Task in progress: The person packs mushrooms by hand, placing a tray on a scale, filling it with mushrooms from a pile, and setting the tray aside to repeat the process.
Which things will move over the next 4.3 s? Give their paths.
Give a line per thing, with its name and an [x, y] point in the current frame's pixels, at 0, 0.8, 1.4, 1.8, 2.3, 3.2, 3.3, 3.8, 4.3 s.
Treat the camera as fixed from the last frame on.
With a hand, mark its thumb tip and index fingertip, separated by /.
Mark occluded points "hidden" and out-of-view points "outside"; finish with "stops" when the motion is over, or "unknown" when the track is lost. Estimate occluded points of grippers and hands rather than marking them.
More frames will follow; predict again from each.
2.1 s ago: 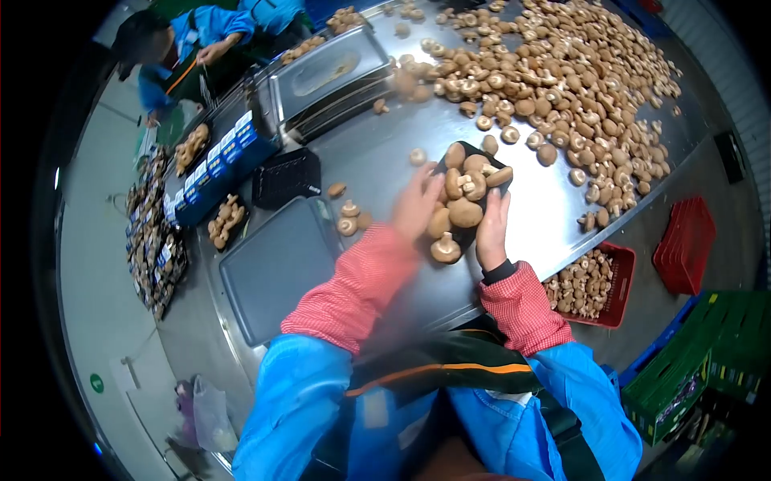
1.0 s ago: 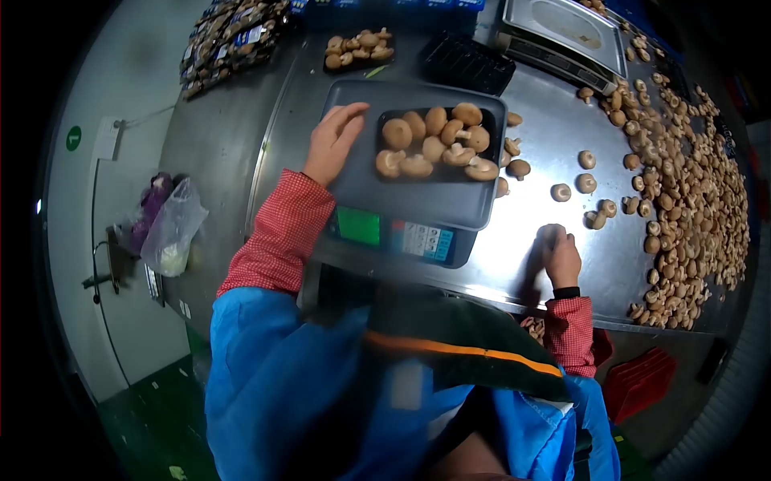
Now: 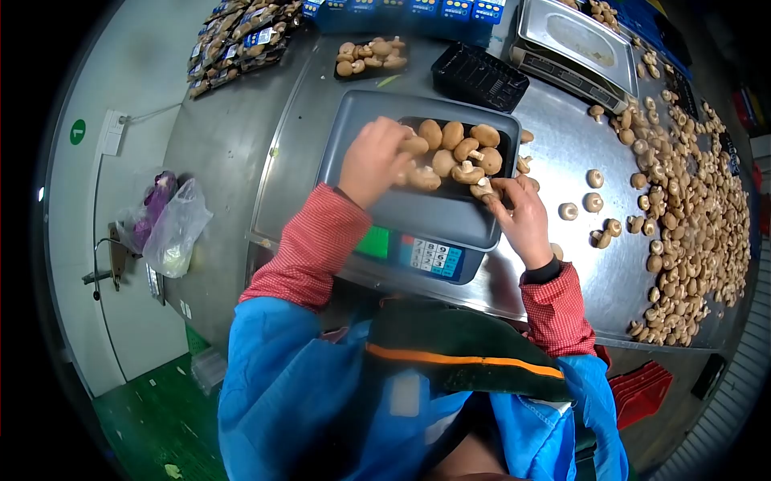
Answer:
black plastic mushroom tray: [451, 156] [449, 153] [437, 16] outside outside hidden hidden hidden hidden
black plastic mushroom tray: hidden hidden [483, 74] [478, 72] [526, 81] [639, 289] [646, 271] [647, 221] [645, 247]
left hand: [408, 153]/[410, 135] [388, 168]/[388, 161] [381, 41]/[386, 34] outside [490, 43]/[480, 47] [642, 177]/[635, 132] [649, 180]/[643, 133] [638, 213]/[661, 181] [635, 263]/[672, 250]
right hand: [490, 198]/[496, 183] [499, 197]/[500, 178] [483, 104]/[492, 99] [484, 100]/[487, 99] [542, 126]/[550, 121] [647, 303]/[655, 305] [653, 283]/[660, 285] [659, 230]/[661, 229] [653, 260]/[645, 244]

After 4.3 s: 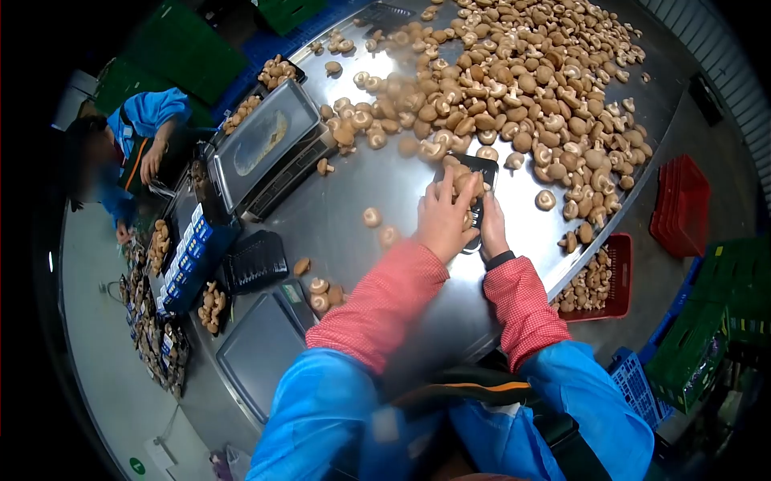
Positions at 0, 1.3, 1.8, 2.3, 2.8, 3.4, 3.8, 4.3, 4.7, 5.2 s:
black plastic mushroom tray: [466, 198] [279, 349] [264, 354] stops
brown mushroom: hidden hidden hidden hidden hidden [297, 311] [256, 356] [264, 354] stops
left hand: [471, 229]/[476, 175] [262, 340]/[258, 315] [244, 382]/[230, 374] [263, 411]/[250, 407] [259, 357]/[245, 343] [234, 396]/[226, 388] [276, 372]/[236, 346] [277, 365]/[242, 343] [237, 386]/[220, 377] [263, 389]/[258, 383]
right hand: [491, 192]/[475, 186] [348, 302]/[350, 282] [293, 332]/[281, 311] [327, 324]/[322, 309] [330, 330]/[332, 310] [296, 323]/[295, 302] [262, 356]/[245, 346] [277, 353]/[271, 347] [343, 292]/[341, 276] [327, 302]/[325, 294]

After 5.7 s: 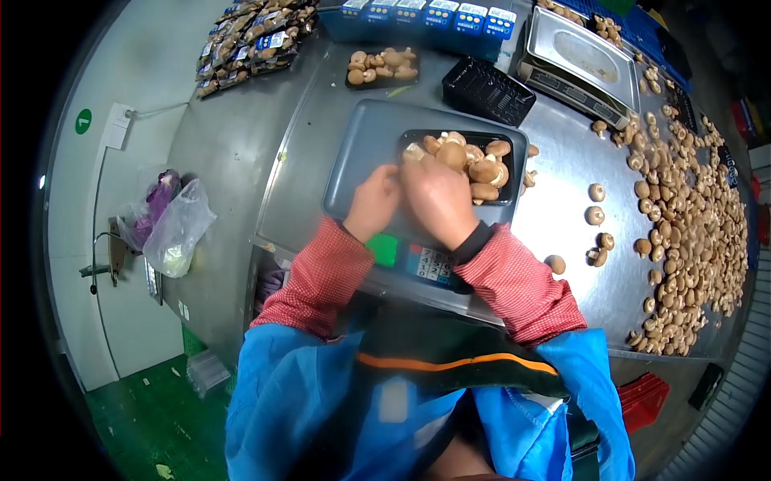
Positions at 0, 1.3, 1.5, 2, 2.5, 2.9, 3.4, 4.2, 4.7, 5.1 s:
black plastic mushroom tray: [460, 166] [461, 30] [457, 2] outside stops
black plastic mushroom tray: hidden [497, 94] [494, 90] [497, 91] [592, 184] [615, 306] [647, 264] [650, 249] [625, 276] [579, 221]
left hand: [395, 187]/[395, 172] [404, 52]/[404, 41] [413, 17]/[411, 11] [444, 44]/[447, 47] [572, 152]/[573, 140] [635, 254]/[630, 236] [658, 205]/[650, 164] [655, 265]/[667, 231] [628, 253]/[623, 242] [563, 177]/[563, 177]
right hand: [414, 180]/[415, 174] [496, 118]/[504, 114] [493, 117]/[499, 113] [496, 113]/[497, 111] [569, 226]/[584, 222] [631, 317]/[633, 315] [663, 276]/[669, 276] [660, 261]/[652, 251] [648, 293]/[636, 276] [597, 249]/[577, 239]

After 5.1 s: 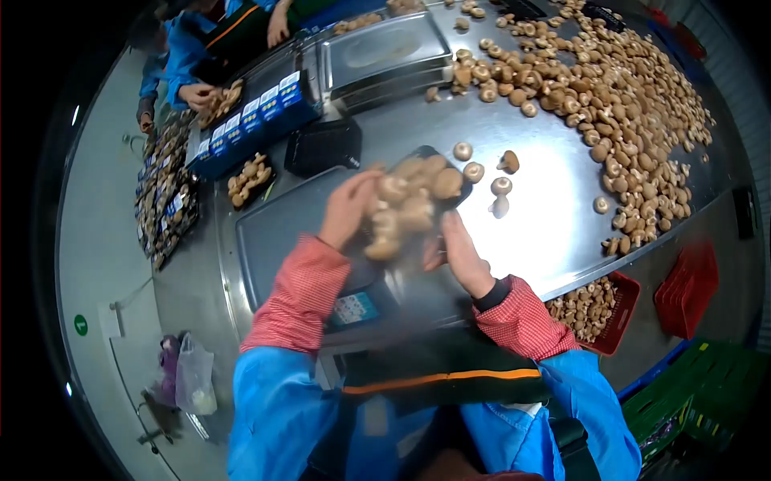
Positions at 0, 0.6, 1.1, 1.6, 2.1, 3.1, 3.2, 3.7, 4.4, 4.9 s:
black plastic mushroom tray: [412, 202] [305, 243] [287, 255] [287, 255] [287, 255] [294, 242] [293, 243] [265, 207] [242, 99] [246, 96]
black plastic mushroom tray: hidden hidden hidden hidden hidden hidden hidden [307, 148] [315, 144] [406, 121]
large brown mushroom: hidden [318, 286] [318, 286] [315, 285] [321, 221] [321, 213] [321, 216] [300, 182] [255, 78] hidden
large brown mushroom: hidden [292, 284] [292, 284] [290, 285] [294, 272] [286, 263] [283, 263] [251, 229] [231, 115] [231, 116]
left hand: [369, 181]/[378, 178] [272, 232]/[271, 218] [252, 266]/[250, 254] [285, 300]/[273, 281] [277, 270]/[277, 265] [294, 284]/[285, 277] [288, 280]/[282, 274] [250, 243]/[251, 232] [231, 126]/[233, 128] [239, 256]/[256, 256]
right hand: [444, 213]/[433, 215] [454, 248]/[448, 234] [287, 261]/[279, 238] [316, 308]/[310, 287] [310, 224]/[313, 223] [338, 210]/[334, 201] [337, 215]/[332, 206] [335, 153]/[339, 148] [327, 162]/[330, 159] [418, 140]/[422, 141]

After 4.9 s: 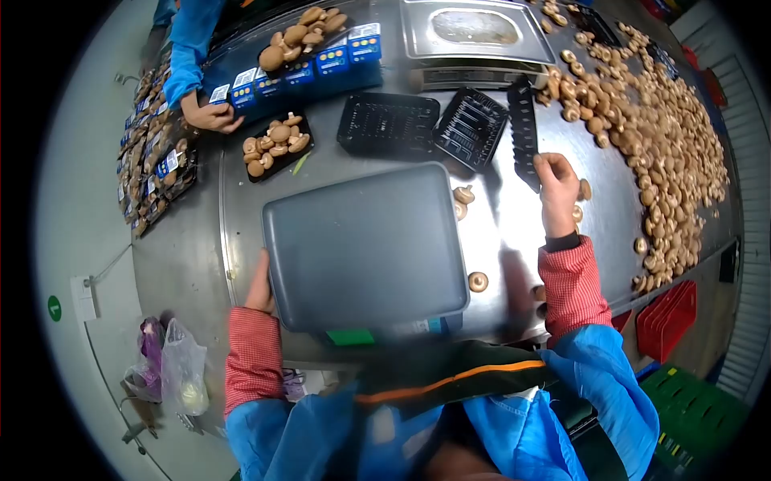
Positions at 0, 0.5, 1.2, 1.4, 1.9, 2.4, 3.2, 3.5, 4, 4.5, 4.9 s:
black plastic mushroom tray: [524, 132] [580, 199] [559, 301] [596, 284] [619, 184] [605, 233] [570, 281] [573, 266] [576, 268] [538, 237] [458, 224]
empty black plastic tray: [471, 129] [514, 145] stops
grey digital scale with keypad: [365, 250] [387, 246] stops
brown mushroom: hidden hidden hidden hidden hidden hidden [557, 196] [557, 196] [557, 196] [558, 196] [517, 255]
brown mushroom: hidden hidden hidden hidden hidden hidden hidden hidden hidden [540, 241] [526, 294]
left hand: [261, 249]/[279, 247] [288, 249]/[297, 249] [544, 254]/[537, 231] [502, 205]/[476, 159] [500, 269]/[510, 218] [508, 292]/[524, 236] [554, 311]/[561, 260] [581, 293]/[590, 247] [534, 292]/[528, 272] [478, 283]/[478, 254] [393, 262]/[394, 238]
right hand: [536, 159]/[536, 159] [578, 229]/[578, 230] [571, 287]/[570, 266] [610, 278]/[609, 267] [627, 174]/[626, 167] [604, 215]/[602, 208] [578, 266]/[576, 257] [591, 252]/[568, 247] [594, 254]/[577, 248] [549, 206]/[563, 182] [504, 288]/[513, 259]

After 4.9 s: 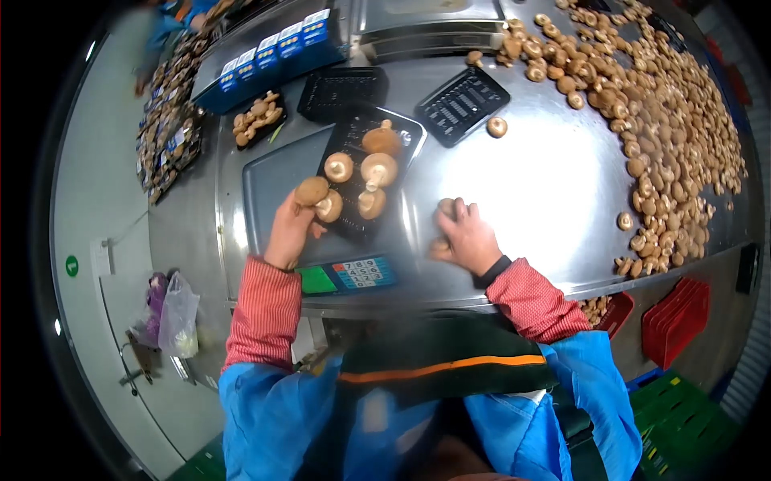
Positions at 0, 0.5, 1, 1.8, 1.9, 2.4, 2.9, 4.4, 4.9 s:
black plastic mushroom tray: [365, 171] [323, 190] [323, 178] [328, 185] [329, 185] [435, 182] stops
grey digital scale with keypad: [316, 207] [316, 207] [316, 207] [332, 205] [335, 205] [391, 198] [406, 197] stops
brown mushroom: [447, 209] [450, 188] [288, 158] [308, 140] [314, 141] [374, 129] [374, 129] [401, 166] hidden
brown mushroom: [440, 247] [376, 230] [376, 230] [376, 230] [389, 221] [453, 177] [471, 196] hidden hidden
brown mushroom: [496, 126] [496, 126] [496, 126] [434, 220] [438, 221] hidden hidden [497, 186] [475, 195]
left hand: [312, 206]/[318, 186] [281, 190]/[279, 161] [334, 221]/[296, 169] [237, 191]/[265, 199] [240, 191]/[268, 199] [290, 170]/[311, 178] [372, 183]/[346, 134] [389, 169]/[383, 144] [431, 202]/[422, 155]
right hand: [437, 245]/[445, 215] [450, 200]/[451, 185] [314, 196]/[303, 175] [428, 244]/[420, 221] [434, 240]/[423, 221] [473, 197]/[467, 164] [493, 202]/[485, 163] [496, 194]/[510, 186] [479, 211]/[490, 202]

